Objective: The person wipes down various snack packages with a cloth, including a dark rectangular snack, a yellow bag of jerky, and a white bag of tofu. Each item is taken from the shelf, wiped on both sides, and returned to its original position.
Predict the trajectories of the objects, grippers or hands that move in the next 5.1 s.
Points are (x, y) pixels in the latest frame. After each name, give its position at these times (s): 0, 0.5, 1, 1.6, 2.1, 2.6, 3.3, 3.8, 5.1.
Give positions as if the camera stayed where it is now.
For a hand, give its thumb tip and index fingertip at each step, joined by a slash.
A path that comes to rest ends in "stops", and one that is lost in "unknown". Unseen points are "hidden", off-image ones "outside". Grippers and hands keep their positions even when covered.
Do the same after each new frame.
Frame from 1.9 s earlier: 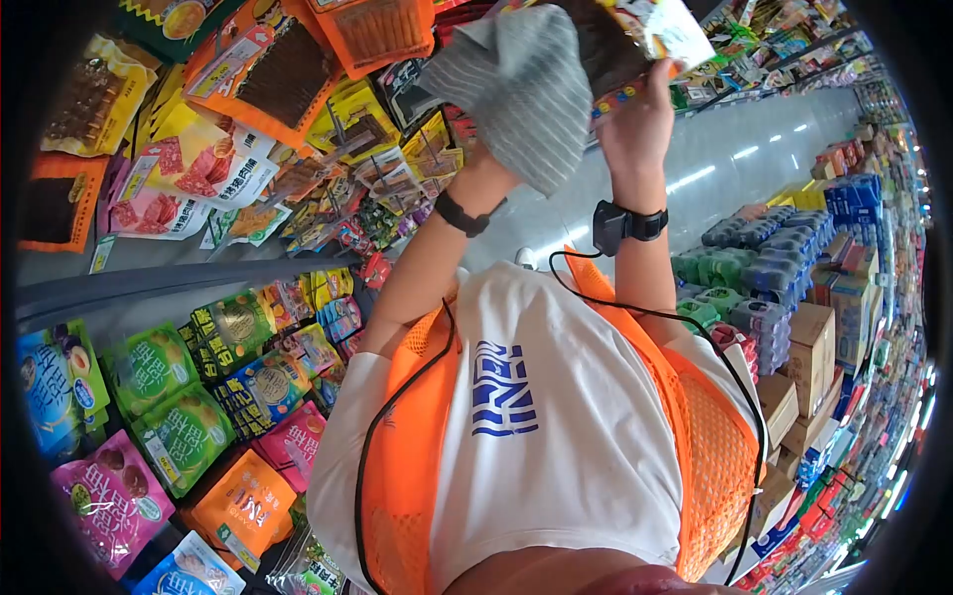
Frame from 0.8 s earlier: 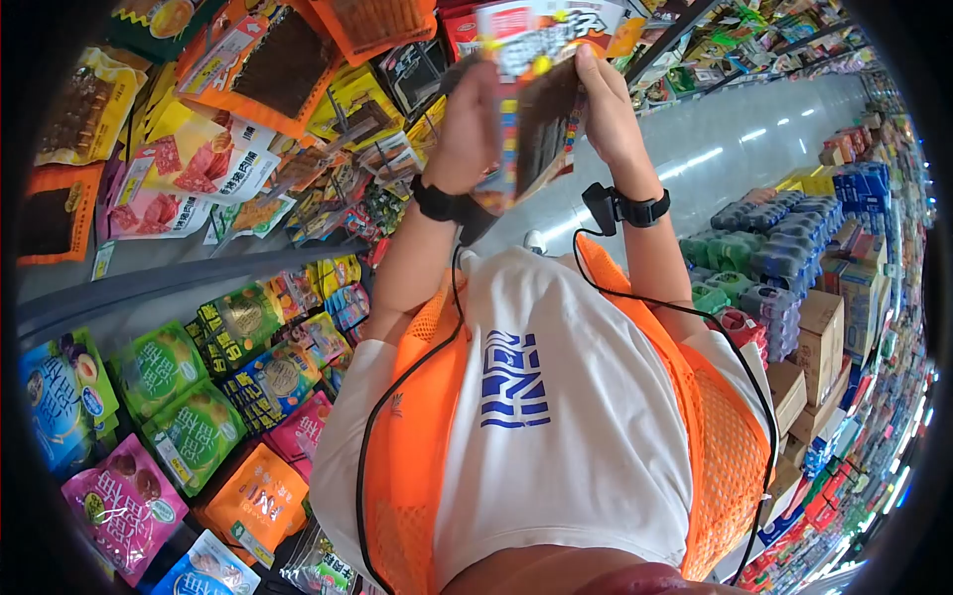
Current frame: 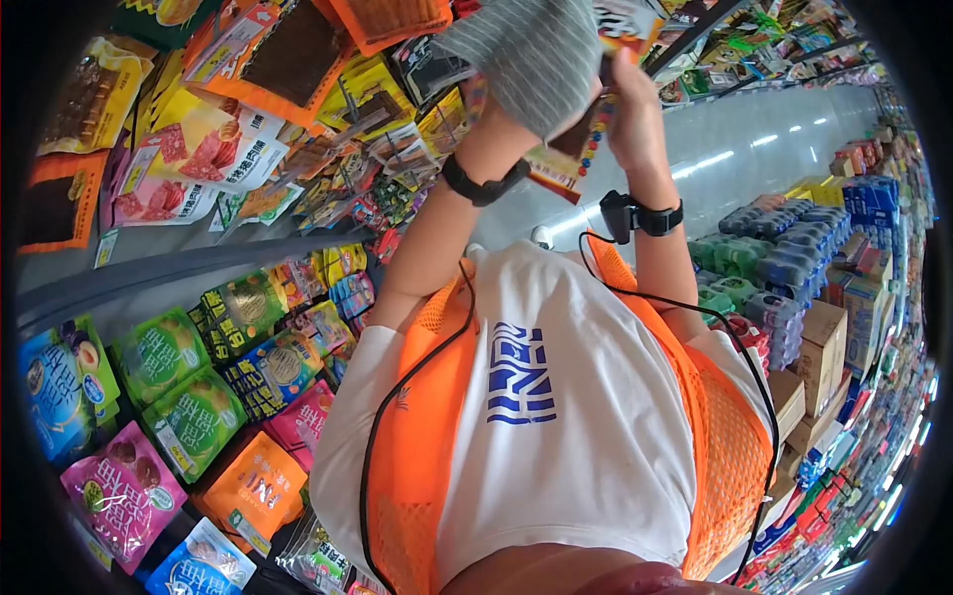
gray striped cloth: (533, 57) (522, 82) (473, 201) (429, 232) (448, 230) (455, 225) (447, 231) (451, 231) (440, 243)
dark rectangular snack packet: (578, 119) (608, 85) (570, 116) (475, 124) (472, 123) (468, 109) (468, 113) (468, 109) (436, 69)
left hand: (590, 72)/(586, 53) (573, 122)/(570, 96) (462, 208)/(452, 216) (418, 231)/(419, 214) (436, 229)/(438, 213) (440, 223)/(440, 215) (437, 228)/(439, 213) (437, 227)/(438, 212) (431, 238)/(431, 226)
right hand: (626, 55)/(589, 54) (663, 60)/(633, 45) (602, 87)/(593, 102) (487, 82)/(484, 96) (487, 83)/(482, 96) (488, 74)/(484, 88) (488, 72)/(480, 82) (487, 71)/(480, 82) (458, 86)/(464, 77)

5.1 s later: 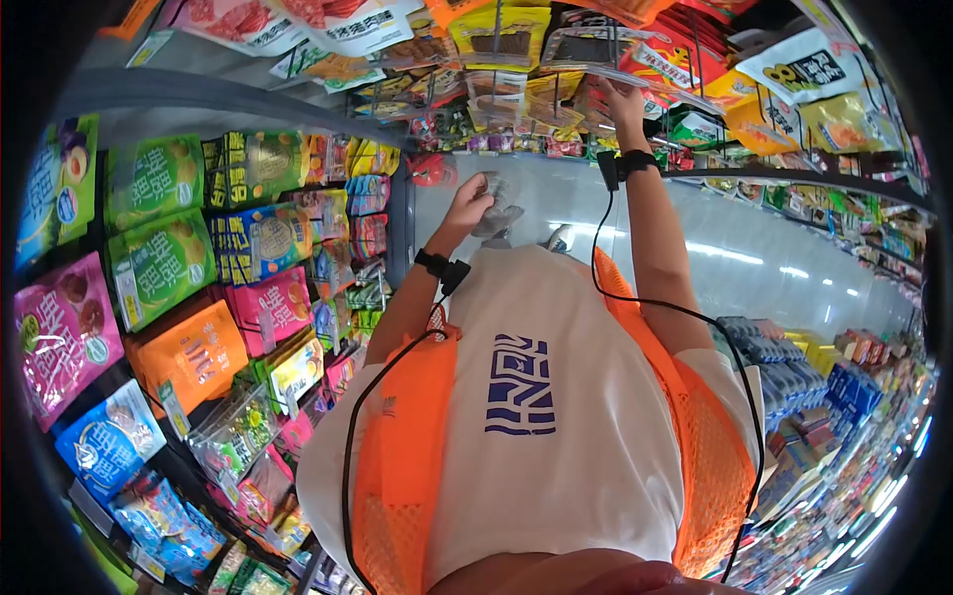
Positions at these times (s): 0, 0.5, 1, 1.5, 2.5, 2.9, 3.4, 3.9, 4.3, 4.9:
gray striped cloth: (497, 208) (469, 218) (451, 227) (430, 226) (450, 216) (467, 233) (630, 146) (585, 86) (539, 114) (493, 127)
yellow bag of jerky sticks: (500, 40) (500, 40) (510, 46) (501, 65) (500, 94) (539, 136) (653, 158) (584, 188) (653, 155) (662, 147)
left hand: (491, 198)/(498, 188) (459, 211)/(465, 196) (435, 223)/(440, 205) (416, 211)/(417, 186) (439, 205)/(444, 181) (458, 205)/(460, 193) (638, 236)/(647, 219) (602, 176)/(615, 156) (549, 208)/(576, 187) (518, 209)/(523, 197)
right hand: (599, 77)/(608, 72) (524, 49)/(542, 32) (529, 55)/(539, 58) (532, 60)/(542, 62) (522, 78)/(520, 87) (559, 119)/(562, 122) (677, 181)/(648, 168) (656, 160)/(618, 137) (744, 190)/(711, 133) (762, 214)/(746, 155)

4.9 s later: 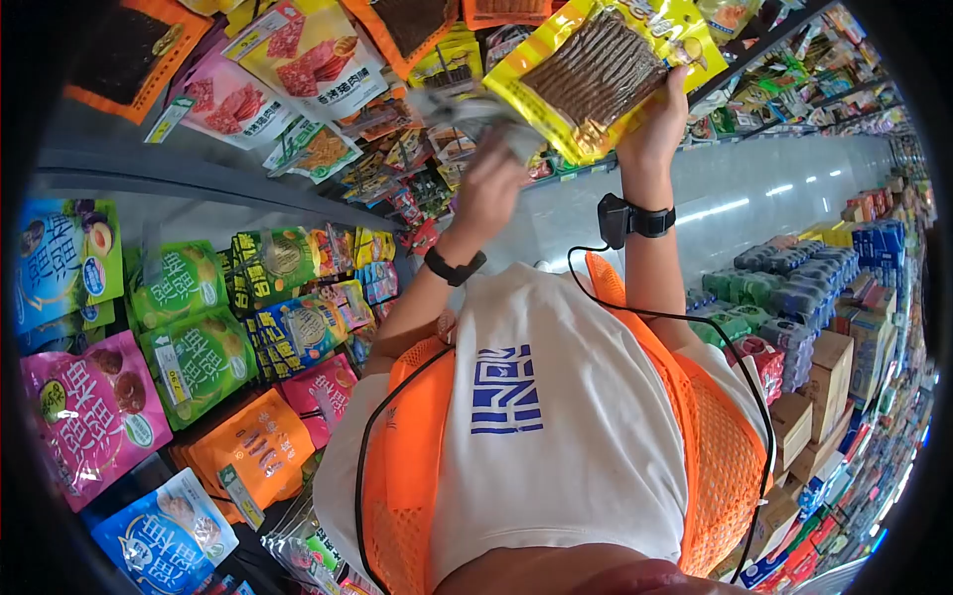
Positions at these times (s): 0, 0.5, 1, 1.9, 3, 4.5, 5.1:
gray striped cloth: (479, 119) (484, 87) (491, 38) (607, 117) (495, 104) (447, 246) (583, 204)
yellow bag of jerky sticks: (599, 71) (508, 126) (504, 159) (643, 165) (517, 164) (463, 110) (454, 93)
left hand: (524, 175)/(524, 164) (452, 130)/(489, 108) (473, 94)/(513, 76) (592, 211)/(593, 194) (541, 159)/(541, 140) (469, 235)/(461, 207) (485, 427)/(567, 343)
right hand: (684, 71)/(652, 46) (576, 74)/(558, 78) (547, 93)/(528, 105) (589, 56)/(547, 47) (554, 111)/(545, 135) (477, 81)/(473, 85) (467, 61)/(470, 67)

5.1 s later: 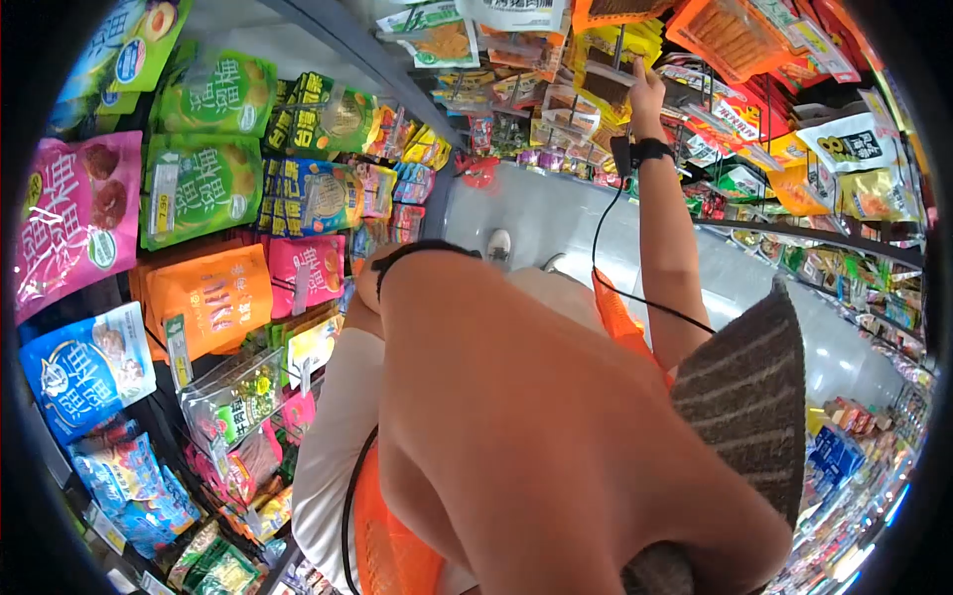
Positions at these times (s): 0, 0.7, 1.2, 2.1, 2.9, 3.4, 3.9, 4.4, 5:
gray striped cloth: (744, 409) (466, 231) (387, 228) (381, 245) (417, 212) (507, 163) (582, 160) (597, 179) (570, 185)
yellow bag of jerky sticks: (610, 77) (594, 65) stops
orange and white snack bag: (523, 51) (523, 51) (523, 51) (512, 55) (525, 104) (560, 150) (663, 142) (671, 146) (615, 209)
left hand: (521, 519)/(655, 522) (433, 223)/(429, 187) (379, 239)/(370, 227) (377, 246)/(371, 233) (413, 202)/(410, 190) (528, 224)/(519, 205) (616, 247)/(619, 221) (629, 271)/(631, 253) (636, 143)/(635, 110)
right hand: (638, 57)/(634, 62) (558, 91)/(567, 83) (546, 51)/(565, 49) (526, 53)/(533, 54) (561, 82)/(554, 96) (595, 133)/(581, 135) (708, 158)/(693, 135) (743, 188)/(724, 158) (634, 176)/(618, 184)

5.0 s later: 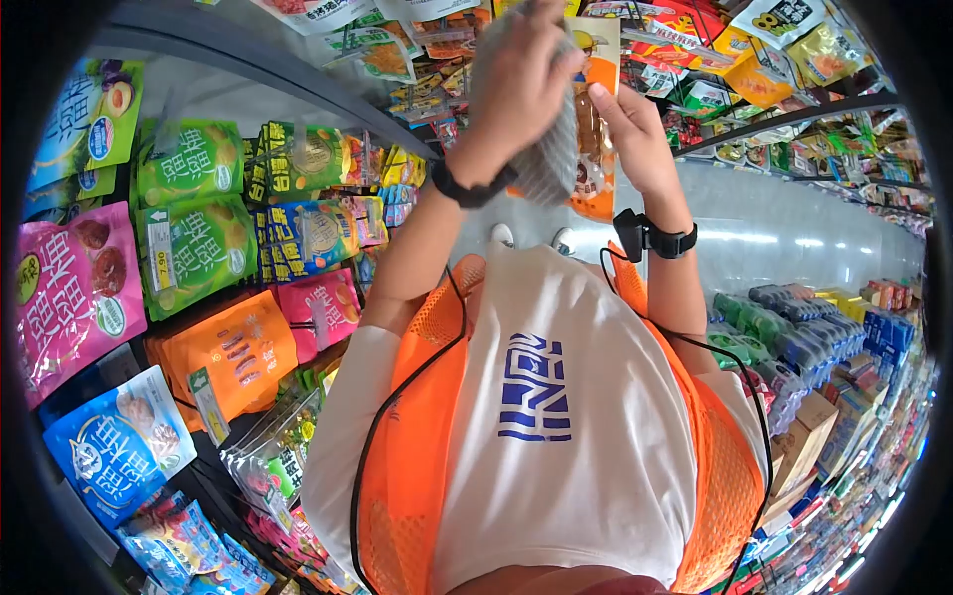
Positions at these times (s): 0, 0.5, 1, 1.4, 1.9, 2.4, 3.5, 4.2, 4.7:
gray striped cloth: (536, 119) (509, 184) (449, 172) (462, 177) (485, 119) (552, 73) hidden (508, 76) (557, 110)
orange and white snack bag: (587, 126) (556, 97) (547, 104) (557, 107) (566, 95) (585, 93) (557, 110) (596, 78) (609, 48)
left hand: (579, 59)/(567, 33) (480, 96)/(529, 81) (441, 48)/(521, 31) (469, 69)/(514, 62) (480, 72)/(509, 59) (557, 81)/(563, 52) (511, 66)/(552, 51) (518, 102)/(518, 76) (593, 124)/(609, 91)
right hand: (591, 91)/(580, 106) (620, 60)/(596, 55) (584, 68)/(564, 72) (588, 55)/(584, 80) (615, 57)/(597, 54) (599, 65)/(581, 63) (589, 57)/(592, 76) (649, 63)/(631, 62) (619, 80)/(602, 79)

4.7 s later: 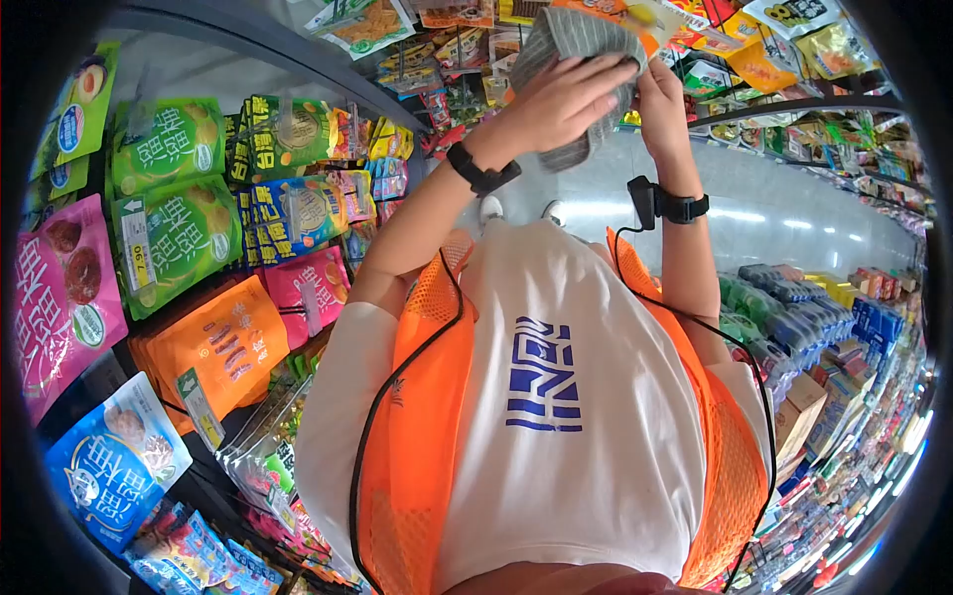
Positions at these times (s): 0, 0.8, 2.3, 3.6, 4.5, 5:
gray striped cloth: (573, 82) (523, 123) (425, 196) (400, 126) (387, 185) (382, 194)
orange and white snack bag: (628, 22) (571, 56) (463, 35) (456, 6) stops
white and green tofu bag: (363, 22) (363, 22) (363, 22) (363, 22) (371, 19) (365, 43)
left hand: (611, 99)/(629, 66) (521, 118)/(523, 109) (414, 192)/(419, 213) (395, 131)/(403, 131) (380, 190)/(384, 193) (377, 198)/(382, 193)
right hand: (638, 56)/(619, 54) (617, 46)/(604, 37) (484, 32)/(482, 29) (485, 13)/(507, 6) (376, 39)/(393, 36) (378, 41)/(392, 43)

